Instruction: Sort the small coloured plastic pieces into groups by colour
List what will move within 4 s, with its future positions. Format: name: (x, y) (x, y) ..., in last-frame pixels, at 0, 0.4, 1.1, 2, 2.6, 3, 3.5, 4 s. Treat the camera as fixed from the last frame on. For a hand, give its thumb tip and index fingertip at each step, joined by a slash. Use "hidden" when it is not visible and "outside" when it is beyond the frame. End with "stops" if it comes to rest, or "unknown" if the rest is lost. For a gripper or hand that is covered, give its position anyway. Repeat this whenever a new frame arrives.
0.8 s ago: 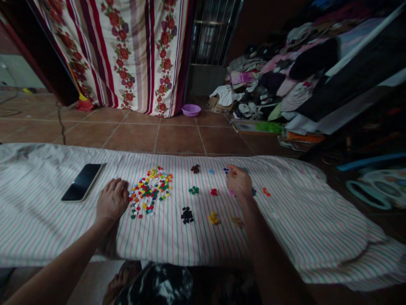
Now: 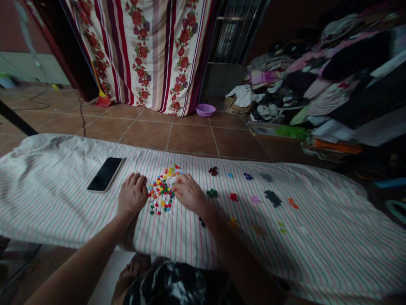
dark blue plastic piece: hidden hidden (168, 189) (199, 174) (253, 176) (257, 177) (251, 178) hidden
right hand: (176, 190)/(172, 192) (173, 191)/(169, 189) (169, 190)/(167, 190) (201, 177)/(195, 175) (251, 175)/(250, 172) (256, 180)/(253, 174) stops

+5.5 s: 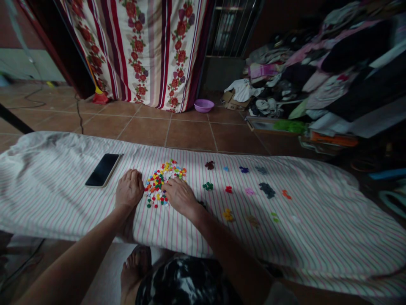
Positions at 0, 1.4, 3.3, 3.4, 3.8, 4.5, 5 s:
dark blue plastic piece: (163, 190) (227, 167) hidden hidden hidden hidden hidden
right hand: (166, 191)/(163, 193) (230, 171)/(225, 167) unknown

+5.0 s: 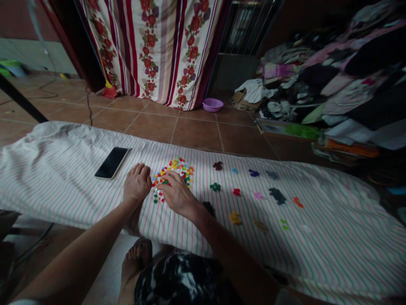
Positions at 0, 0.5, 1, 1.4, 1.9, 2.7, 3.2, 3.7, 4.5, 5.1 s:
black plastic piece: hidden hidden (159, 181) (170, 180) (190, 184) (209, 203) (204, 203) hidden hidden hidden
right hand: (163, 191)/(157, 190) (155, 189)/(154, 190) (162, 182)/(157, 180) (170, 182)/(166, 177) (188, 187)/(187, 183) (215, 204)/(208, 205) (210, 202)/(200, 203) (206, 205)/(198, 205) (204, 205)/(202, 209) (207, 203)/(198, 208)

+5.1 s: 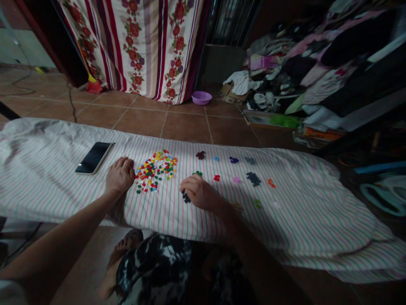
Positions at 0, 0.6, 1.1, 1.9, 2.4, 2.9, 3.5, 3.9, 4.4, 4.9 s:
white plastic piece: hidden hidden hidden hidden hidden (163, 178) (168, 175) (177, 172) (220, 166) (278, 199)
right hand: (188, 189)/(180, 194) (170, 187)/(168, 191) (155, 189)/(154, 190) (162, 187)/(159, 187) (169, 185)/(164, 185) (166, 180)/(161, 182) (172, 177)/(167, 178) (180, 175)/(175, 175) (223, 168)/(217, 166) (284, 202)/(277, 200)

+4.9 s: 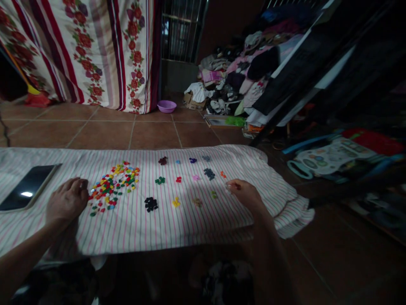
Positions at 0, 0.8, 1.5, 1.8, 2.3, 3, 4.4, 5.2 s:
white plastic piece: hidden hidden hidden hidden hidden hidden (124, 183) (171, 174)
right hand: (231, 187)/(227, 187) (232, 192)/(225, 188) (213, 174)/(212, 175) (161, 180)/(158, 181) (113, 197)/(104, 196) (112, 192)/(110, 195) (128, 186)/(120, 186) (173, 177)/(167, 173)

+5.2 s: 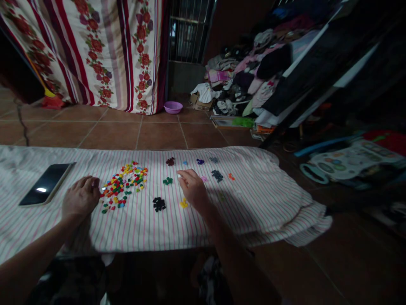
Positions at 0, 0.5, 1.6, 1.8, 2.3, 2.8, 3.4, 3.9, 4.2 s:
white plastic piece: (179, 175) (236, 183) (241, 192) hidden hidden hidden hidden hidden hidden
right hand: (182, 178)/(176, 174) (238, 185)/(233, 182) (246, 196)/(240, 192) (246, 196)/(241, 191) (246, 191)/(241, 189) (200, 174)/(197, 172) (125, 196)/(122, 196) (123, 197)/(120, 201) (121, 196)/(120, 199)

